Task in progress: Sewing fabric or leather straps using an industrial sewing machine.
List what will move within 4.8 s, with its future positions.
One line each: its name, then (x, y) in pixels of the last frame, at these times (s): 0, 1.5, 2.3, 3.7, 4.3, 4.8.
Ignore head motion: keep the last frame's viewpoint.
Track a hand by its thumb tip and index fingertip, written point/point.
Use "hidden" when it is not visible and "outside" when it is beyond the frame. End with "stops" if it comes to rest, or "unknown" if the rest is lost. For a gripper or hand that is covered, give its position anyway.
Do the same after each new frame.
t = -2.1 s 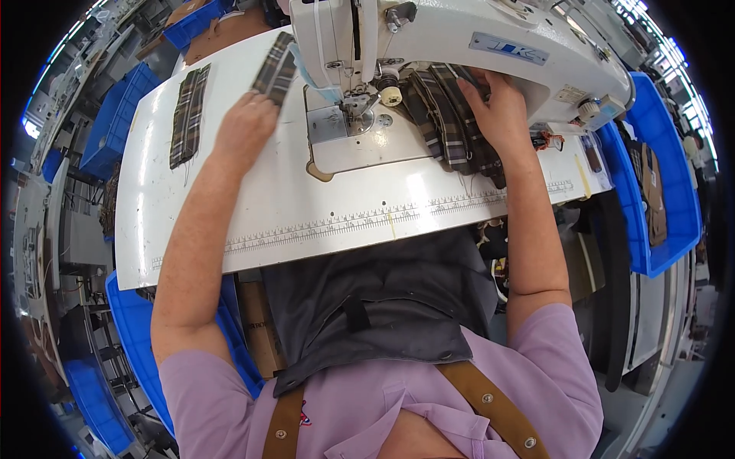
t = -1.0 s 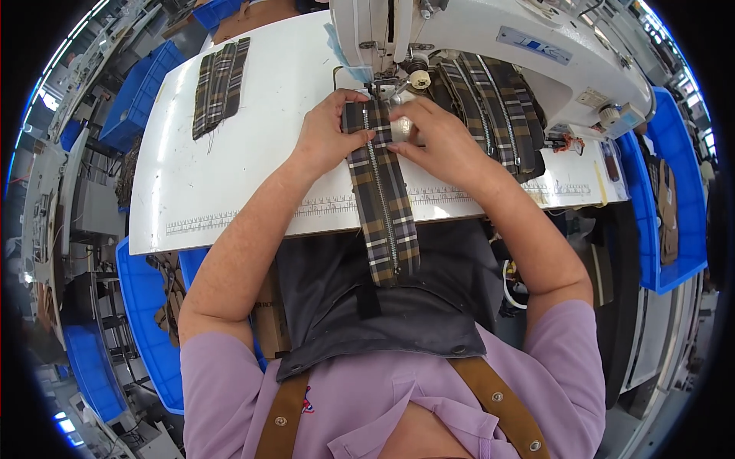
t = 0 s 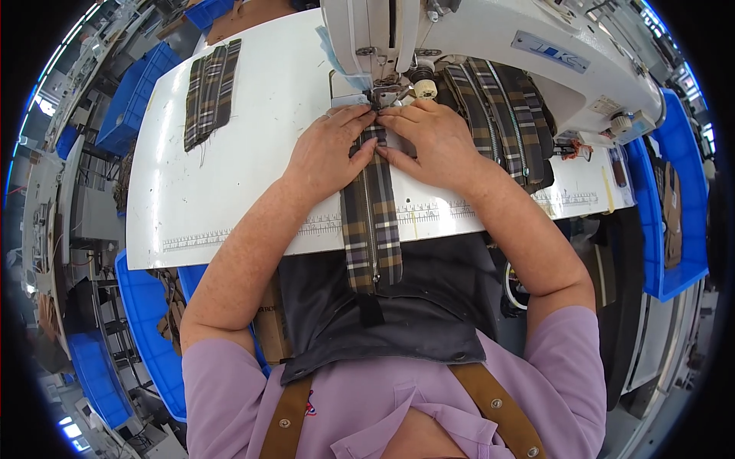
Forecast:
plaid fabric zipper strip: (370, 197) (342, 87) (291, 138) (373, 202) (365, 155) (350, 108)

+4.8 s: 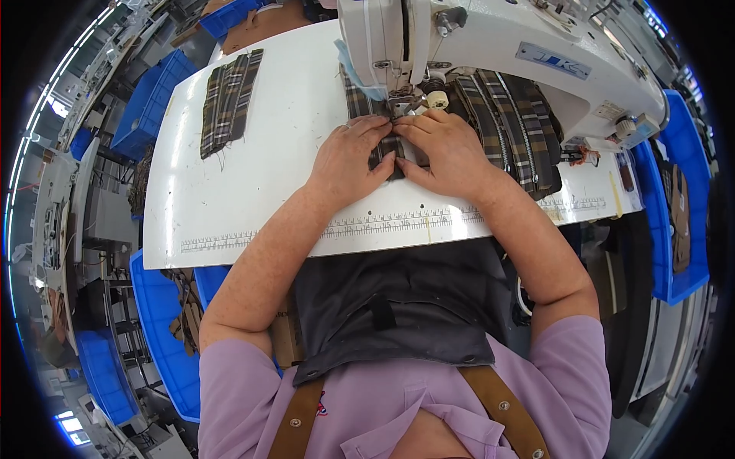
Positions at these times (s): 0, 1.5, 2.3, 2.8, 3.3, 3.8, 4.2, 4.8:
plaid fabric zipper strip: (367, 117) (244, 94) (251, 96) stops
plaid fabric zipper strip: hidden hidden (506, 168) (394, 205) (392, 210) (387, 206) (386, 189) (377, 142)
left hand: (387, 155)/(386, 129) (246, 142)/(255, 125) (419, 177)/(416, 151) (380, 146)/(361, 102) (386, 166)/(383, 131) (382, 161)/(382, 128) (386, 169)/(385, 128) (388, 171)/(387, 136)
right hand: (405, 161)/(402, 130) (422, 143)/(426, 126) (505, 162)/(515, 162) (406, 174)/(410, 148) (399, 172)/(401, 133) (397, 169)/(399, 129) (400, 166)/(399, 130) (402, 164)/(400, 128)

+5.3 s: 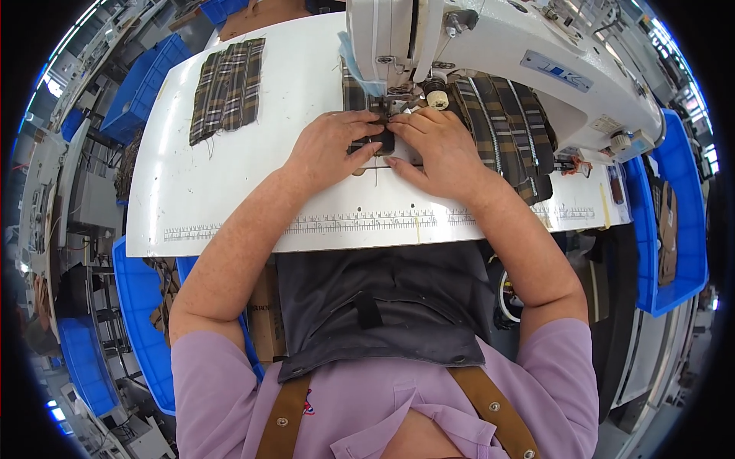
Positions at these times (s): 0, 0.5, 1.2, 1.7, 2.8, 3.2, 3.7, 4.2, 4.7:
plaid fabric zipper strip: (363, 103) (352, 73) (295, 160) (360, 207) (380, 170) (382, 174) stops
left hand: (372, 147)/(376, 129) (367, 111)/(367, 105) (370, 130)/(359, 129) (379, 150)/(377, 126) (390, 157)/(383, 116) (394, 166)/(385, 122) (398, 170)/(387, 123) (399, 171)/(387, 124) unknown
right hand: (393, 161)/(395, 128) (394, 159)/(396, 127) (399, 156)/(398, 141) (394, 158)/(390, 129) (406, 157)/(397, 130) (408, 158)/(397, 130) stops

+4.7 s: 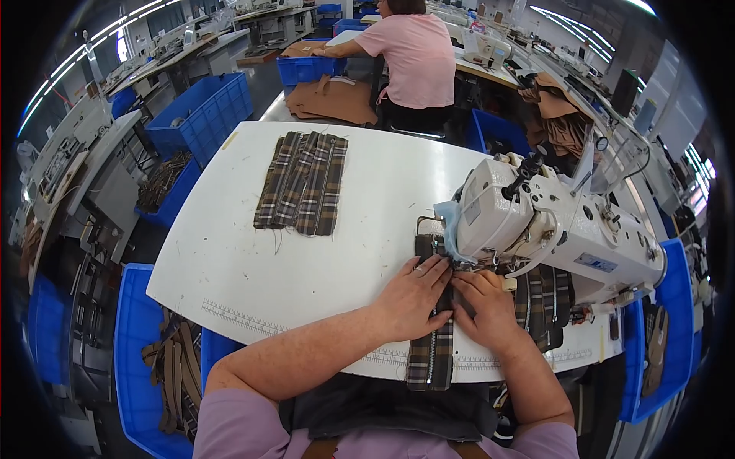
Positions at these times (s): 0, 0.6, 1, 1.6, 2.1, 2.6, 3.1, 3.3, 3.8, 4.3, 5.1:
plaid fabric zipper strip: (434, 314) (433, 316) (436, 313) (439, 308) (435, 318) (438, 281) (437, 249) (433, 235) (431, 209) (388, 180) (324, 186)
right hand: (458, 307)/(454, 281) (456, 306)/(453, 280) (456, 303)/(455, 278) (451, 291)/(457, 267) (445, 305)/(451, 280) (446, 305)/(450, 277) (448, 306)/(453, 278) (447, 305)/(452, 279) (449, 302)/(453, 279) (449, 303)/(451, 280) (518, 302)/(539, 285)

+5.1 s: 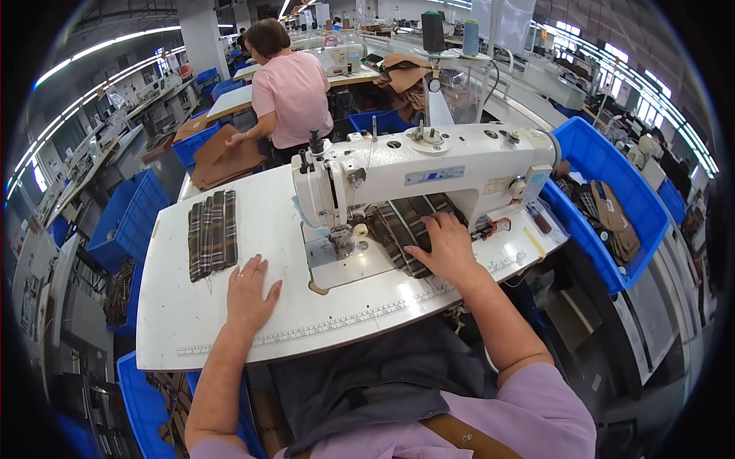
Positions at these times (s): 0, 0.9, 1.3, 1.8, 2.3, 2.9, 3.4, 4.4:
plaid fabric zipper strip: (410, 238) (408, 253) (342, 304) (339, 311) (342, 310) (338, 295) (328, 266) (309, 215)
left hand: (278, 287)/(262, 261) (358, 260)/(363, 253) (336, 271)/(301, 233) (334, 271)/(331, 255) (339, 267)/(331, 247) (337, 271)/(332, 248) (335, 271)/(331, 250) (327, 252)/(327, 243)
right hand: (413, 242)/(426, 220) (407, 245)/(412, 242) (368, 317)/(367, 302) (348, 280)/(345, 255) stops

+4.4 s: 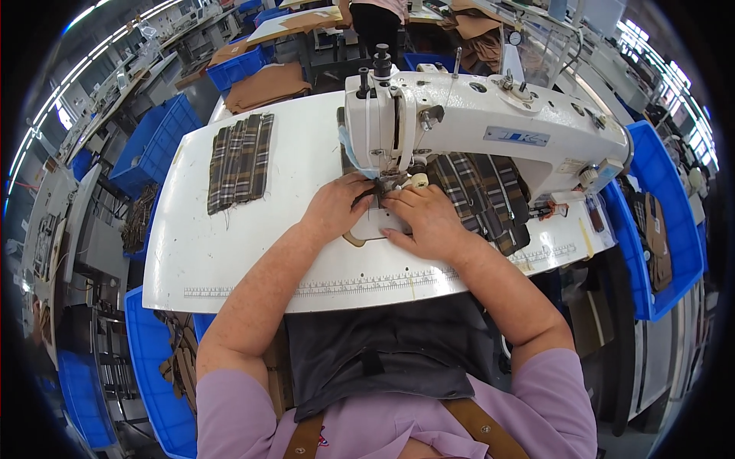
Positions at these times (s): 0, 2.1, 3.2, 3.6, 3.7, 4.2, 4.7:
plaid fabric zipper strip: (354, 155) (374, 275) (374, 269) (370, 232) (369, 227) (363, 193) (354, 161)
left hand: (368, 199)/(369, 189) (378, 247)/(370, 201) (382, 241)/(374, 193) (383, 244)/(375, 197) (383, 245)/(375, 199) (382, 243)/(376, 201) (376, 222)/(375, 195)

